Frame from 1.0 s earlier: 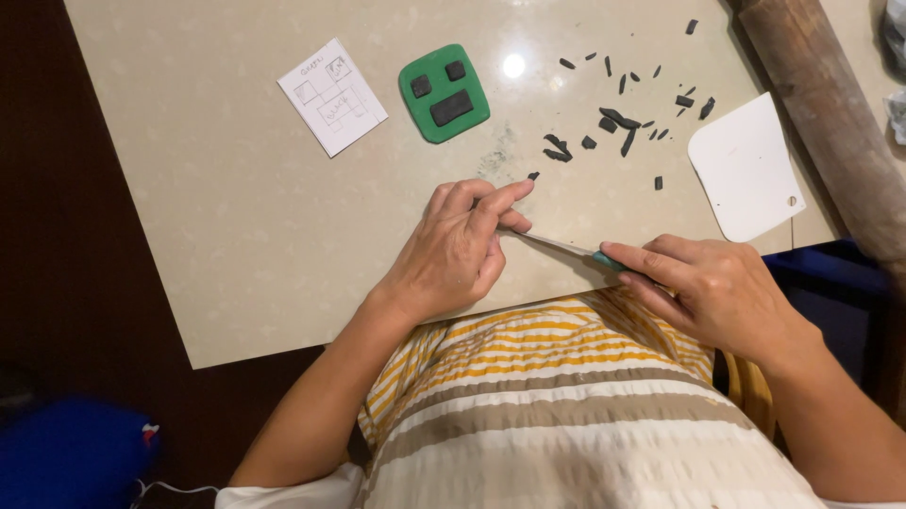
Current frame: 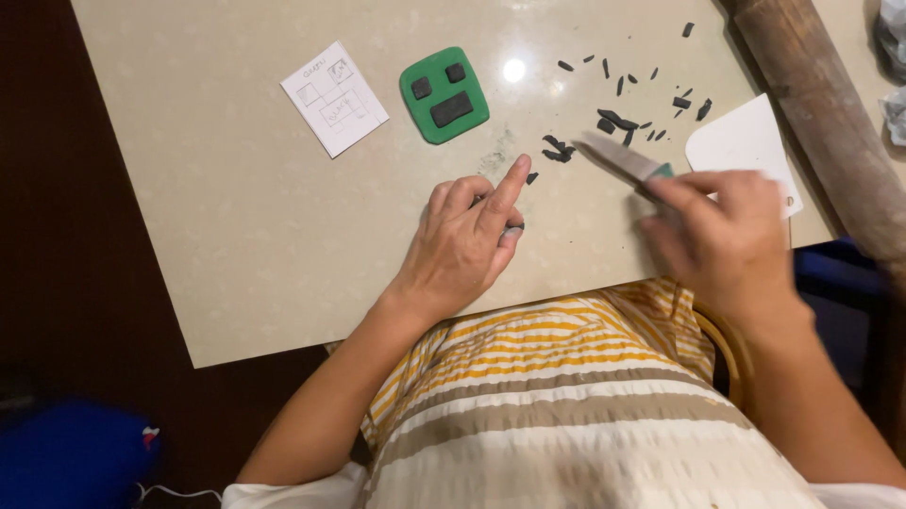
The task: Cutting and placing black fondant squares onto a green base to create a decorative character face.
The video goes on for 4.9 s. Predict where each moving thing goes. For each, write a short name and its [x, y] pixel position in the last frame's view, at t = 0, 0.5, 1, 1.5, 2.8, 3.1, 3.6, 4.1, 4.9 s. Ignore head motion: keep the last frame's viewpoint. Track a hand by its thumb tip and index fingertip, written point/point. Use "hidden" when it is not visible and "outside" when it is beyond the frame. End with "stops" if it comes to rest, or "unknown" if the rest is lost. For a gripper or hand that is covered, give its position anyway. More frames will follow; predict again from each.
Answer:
knife with teal handle: [653, 173] [661, 182] [661, 182] [661, 182] [640, 232] [638, 235] [593, 273] [588, 275] [585, 272]
small black fondant square: [512, 228] [557, 218] [578, 225] [554, 238] [502, 237] [508, 237] stops
left hand: [513, 233]/[521, 157] [543, 228]/[489, 128] [563, 241]/[578, 211] [539, 250]/[547, 227] [494, 262]/[490, 245] [501, 252]/[506, 231] [505, 274]/[508, 240] stops
right hand: [649, 226]/[656, 186] [560, 227]/[567, 211] [591, 227]/[585, 221] [567, 239]/[555, 238] [663, 249]/[658, 221] [656, 254]/[653, 224] [607, 306]/[597, 261] stops

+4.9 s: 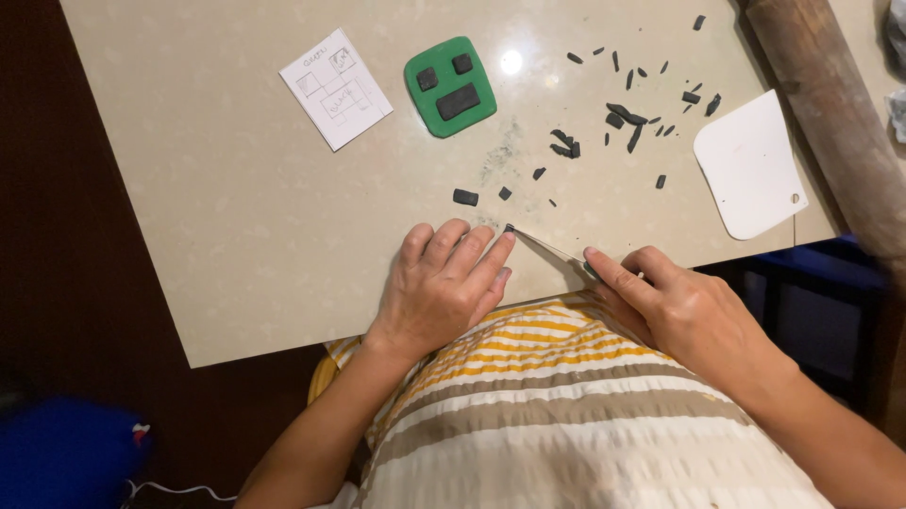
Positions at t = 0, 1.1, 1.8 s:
knife with teal handle: [586, 267] [643, 260] [625, 242]
left hand: [502, 272]/[506, 239] [501, 214]/[502, 198] [494, 230]/[501, 211]
right hand: [603, 304]/[592, 256] [659, 288]/[657, 251] [635, 267]/[632, 231]

